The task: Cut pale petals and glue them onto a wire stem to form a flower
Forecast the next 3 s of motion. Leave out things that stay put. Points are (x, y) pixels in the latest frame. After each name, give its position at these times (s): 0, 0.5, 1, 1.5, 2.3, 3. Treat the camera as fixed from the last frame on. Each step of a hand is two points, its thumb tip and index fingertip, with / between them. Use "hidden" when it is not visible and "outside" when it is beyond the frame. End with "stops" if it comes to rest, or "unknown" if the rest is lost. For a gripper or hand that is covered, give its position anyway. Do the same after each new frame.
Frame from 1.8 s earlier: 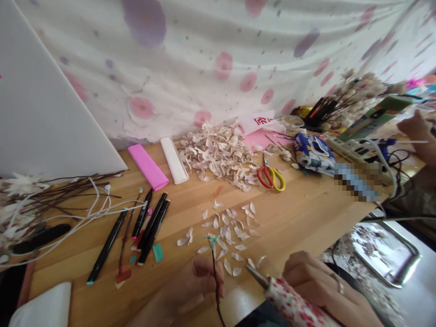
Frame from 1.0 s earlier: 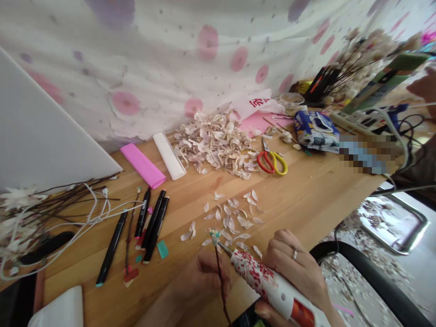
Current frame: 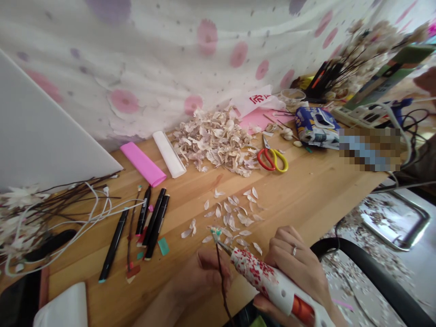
white hot glue gun with red floral pattern: (274, 284) (274, 283) (273, 282) (269, 277) (318, 181) (319, 184)
brown wire stem with teal-centered flower: (221, 273) (221, 274) (220, 273) (219, 271) (213, 270) (214, 275)
left hand: (219, 276)/(226, 280) (218, 278)/(225, 278) (217, 277)/(224, 277) (216, 278)/(222, 279) (213, 283)/(216, 279) (211, 286)/(218, 283)
right hand: (253, 295)/(269, 280) (250, 293)/(271, 280) (249, 295)/(267, 279) (247, 292)/(257, 270) (309, 186)/(312, 187) (356, 203)/(364, 211)

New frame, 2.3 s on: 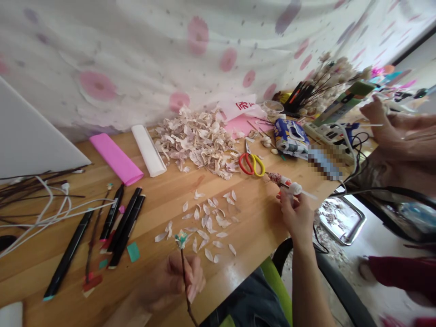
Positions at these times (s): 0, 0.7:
right hand: (280, 190)/(283, 191) (315, 207)/(321, 213)

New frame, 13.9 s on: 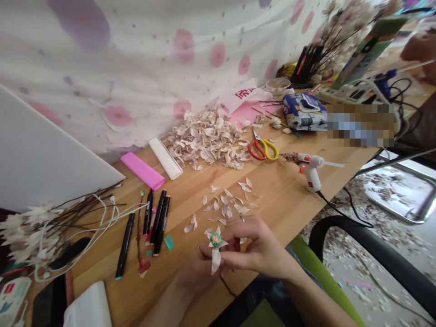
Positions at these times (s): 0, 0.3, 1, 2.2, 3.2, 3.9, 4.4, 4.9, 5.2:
brown wire stem with teal-centered flower: (219, 263) (220, 265) (215, 263) (216, 262) (257, 279) (253, 287) (243, 298) (242, 294) (242, 294)
left hand: (223, 263)/(222, 271) (222, 265)/(225, 272) (221, 275)/(220, 270) (220, 273)/(227, 273) (254, 276)/(266, 277) (253, 278)/(259, 270) (242, 265)/(252, 270) (239, 262)/(249, 268) (241, 271)/(250, 272)
right hand: (210, 258)/(215, 258) (209, 256)/(226, 262) (210, 237)/(221, 242) (212, 248)/(224, 245) (264, 294)/(260, 248) (261, 291)/(259, 255) (245, 277)/(257, 247) (245, 278)/(252, 244) (247, 276)/(252, 243)

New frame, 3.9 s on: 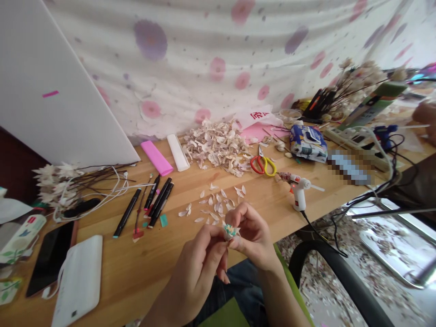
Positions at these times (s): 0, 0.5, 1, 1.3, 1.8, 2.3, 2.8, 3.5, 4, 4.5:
brown wire stem with teal-centered flower: (225, 247) (216, 253) (216, 252) (216, 251) (220, 247) (222, 238) (222, 239) (214, 252) (211, 253) (210, 242)
left hand: (226, 239)/(232, 243) (221, 229)/(227, 241) (219, 230)/(226, 241) (220, 235)/(226, 241) (221, 235)/(222, 250) (220, 229)/(225, 239) (227, 229)/(228, 245) (224, 222)/(223, 241) (221, 224)/(220, 240) (215, 227)/(219, 235)
right hand: (230, 243)/(235, 229) (221, 237)/(236, 226) (221, 238)/(233, 223) (223, 237)/(232, 223) (225, 235)/(233, 222) (226, 228)/(236, 219) (228, 235)/(236, 220) (224, 229)/(237, 219) (222, 231)/(232, 220) (222, 229)/(220, 225)

